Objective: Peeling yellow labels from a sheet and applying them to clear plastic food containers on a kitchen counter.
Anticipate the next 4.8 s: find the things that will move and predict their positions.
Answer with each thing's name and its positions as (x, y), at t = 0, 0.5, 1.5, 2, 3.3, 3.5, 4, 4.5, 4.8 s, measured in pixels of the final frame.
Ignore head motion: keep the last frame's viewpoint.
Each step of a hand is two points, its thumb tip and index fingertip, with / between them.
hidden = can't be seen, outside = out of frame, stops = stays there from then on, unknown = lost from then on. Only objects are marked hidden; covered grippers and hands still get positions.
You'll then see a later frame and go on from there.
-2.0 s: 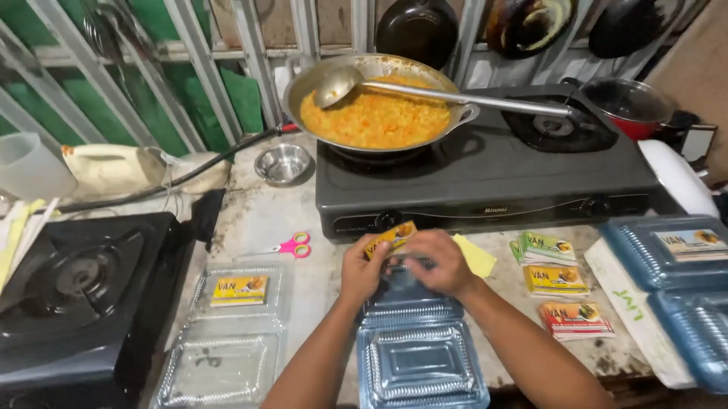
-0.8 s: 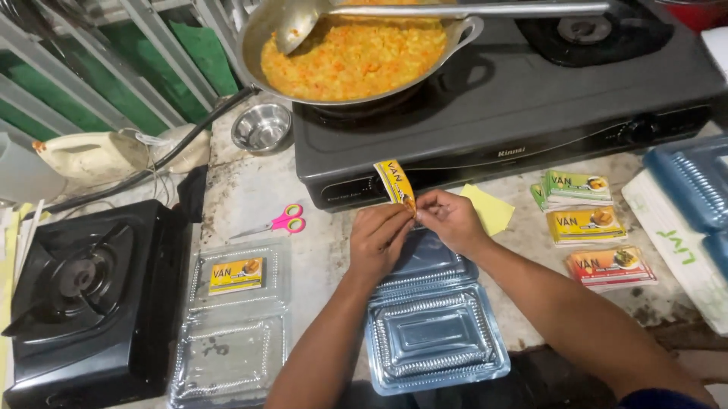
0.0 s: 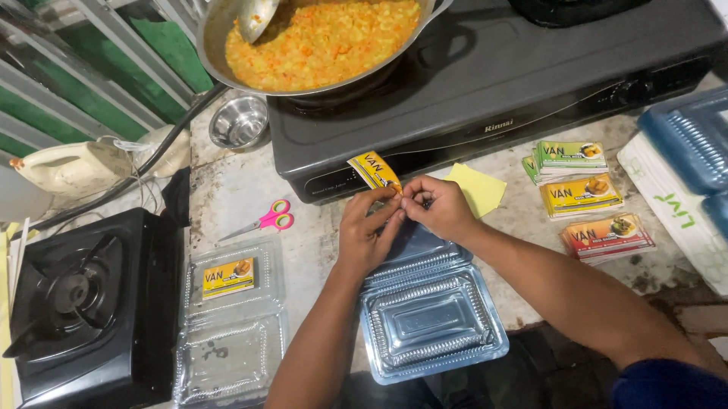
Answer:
yellow VAN sticker label: (374, 172) (376, 174) (373, 178) (374, 181) (376, 187) (377, 186) (377, 189) (385, 203) (389, 200)
pale yellow label backing paper: hidden hidden hidden hidden hidden hidden hidden (395, 212) (435, 178)
left hand: (403, 210)/(403, 197) (403, 211)/(402, 201) (399, 205)/(398, 202) (400, 208)/(399, 205) (399, 208)/(401, 209) (400, 208)/(401, 210) (398, 208)/(399, 211) (390, 216)/(391, 221) (363, 213)/(362, 219)
right hand: (401, 203)/(403, 197) (407, 204)/(405, 202) (402, 205)/(400, 202) (403, 208)/(402, 205) (399, 203)/(397, 205) (399, 205)/(398, 206) (398, 210)/(399, 212) (404, 211)/(407, 212) (469, 159)/(476, 157)

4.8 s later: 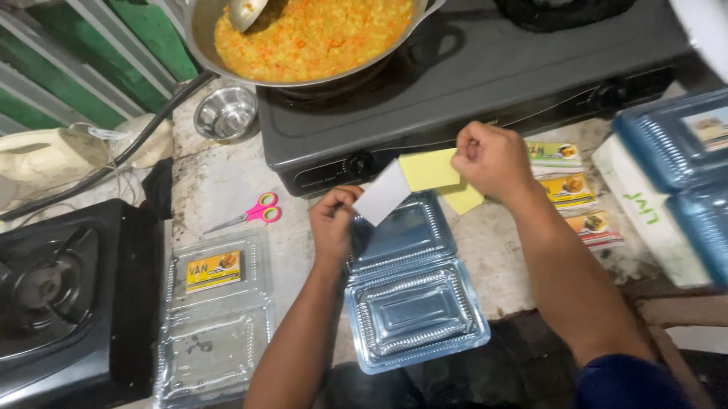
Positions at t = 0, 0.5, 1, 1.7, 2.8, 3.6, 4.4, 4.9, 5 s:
yellow VAN sticker label: (381, 193) (370, 217) (390, 212) (393, 192) (393, 228) stops
pale yellow label backing paper: (430, 169) (444, 204) (426, 188) stops
left hand: (354, 205)/(354, 211) (354, 214)/(354, 216) (376, 215)/(378, 213) (374, 208)/(366, 202) (371, 248)/(359, 221) stops
right hand: (459, 154)/(465, 152) (437, 193)/(431, 179) (399, 209)/(400, 198) (417, 192)/(421, 174) (418, 238)/(410, 207) (418, 239)/(409, 208) (417, 241)/(409, 209) (418, 240)/(415, 205) (415, 237)/(414, 205)

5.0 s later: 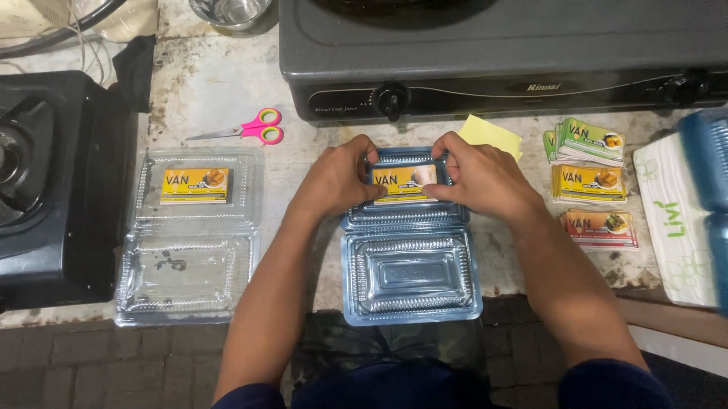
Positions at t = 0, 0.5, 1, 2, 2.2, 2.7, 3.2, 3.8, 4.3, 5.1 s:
left hand: (379, 195)/(373, 165) (392, 201)/(397, 174) (391, 189)/(383, 171) (379, 191)/(368, 174) (391, 200)/(386, 168) (391, 194)/(363, 161) (393, 193)/(364, 160) (401, 179)/(365, 156) (393, 185)/(368, 161) (405, 187)/(384, 158)
right hand: (432, 196)/(439, 160) (426, 195)/(421, 175) (442, 186)/(437, 162) (445, 183)/(445, 169) (432, 196)/(428, 167) (418, 183)/(441, 169) (399, 185)/(430, 172) (409, 184)/(437, 180) (427, 196)/(449, 190) (412, 189)/(441, 186)

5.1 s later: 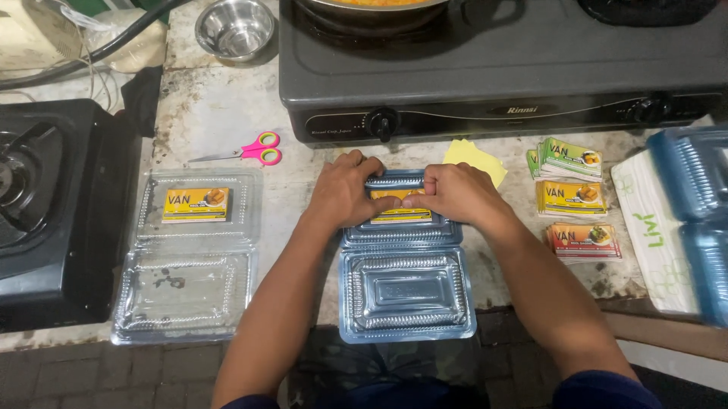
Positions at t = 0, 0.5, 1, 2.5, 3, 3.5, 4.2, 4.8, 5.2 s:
left hand: (397, 205)/(377, 178) (396, 205)/(377, 180) (399, 206)/(380, 179) (381, 195)/(380, 176) (378, 214)/(381, 182) (373, 212)/(372, 188) (374, 212)/(366, 193) stops
right hand: (405, 206)/(432, 203) (405, 205)/(433, 202) (404, 206)/(431, 202) (424, 187)/(432, 183) (434, 202)/(428, 187) (432, 204)/(431, 193) stops

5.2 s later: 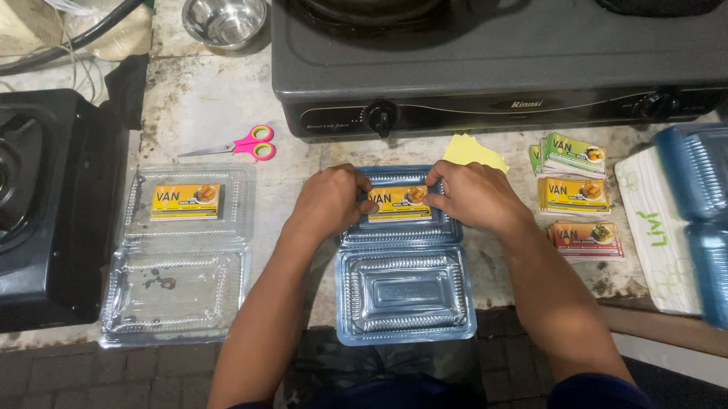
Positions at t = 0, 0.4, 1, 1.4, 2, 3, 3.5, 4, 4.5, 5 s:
left hand: (371, 211)/(367, 193) (371, 209)/(367, 193) (369, 209)/(364, 187) (370, 211)/(366, 194) (367, 209)/(366, 192) (395, 224)/(392, 206) (400, 212)/(388, 206) (405, 232)/(403, 198) (407, 234)/(403, 198) (417, 235)/(409, 199)
right hand: (434, 202)/(435, 188) (434, 202)/(435, 189) (434, 202)/(436, 189) (435, 202)/(436, 189) (435, 202)/(437, 190) (416, 222)/(409, 205) (409, 222)/(405, 204) (417, 214)/(411, 188) (416, 210)/(411, 196) (433, 202)/(433, 184)

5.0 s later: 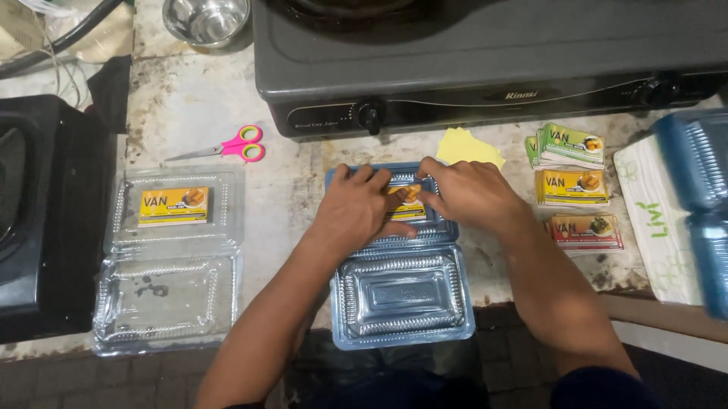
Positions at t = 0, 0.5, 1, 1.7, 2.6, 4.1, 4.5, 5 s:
yellow VAN sticker label: (400, 202) (400, 202) (400, 202) (400, 202) (400, 202) (376, 209) stops
left hand: (411, 234)/(402, 197) (409, 240)/(409, 191) (411, 239)/(407, 200) (416, 238)/(411, 206) (420, 235)/(429, 207) (377, 204)/(371, 171) (373, 209)/(369, 168) (363, 207)/(369, 171)
right hand: (427, 200)/(426, 180) (433, 191)/(440, 177) (430, 192)/(437, 178) (429, 194)/(436, 182) (430, 187)/(434, 181) (392, 203)/(423, 185) (400, 203)/(427, 187) (399, 204)/(427, 187)

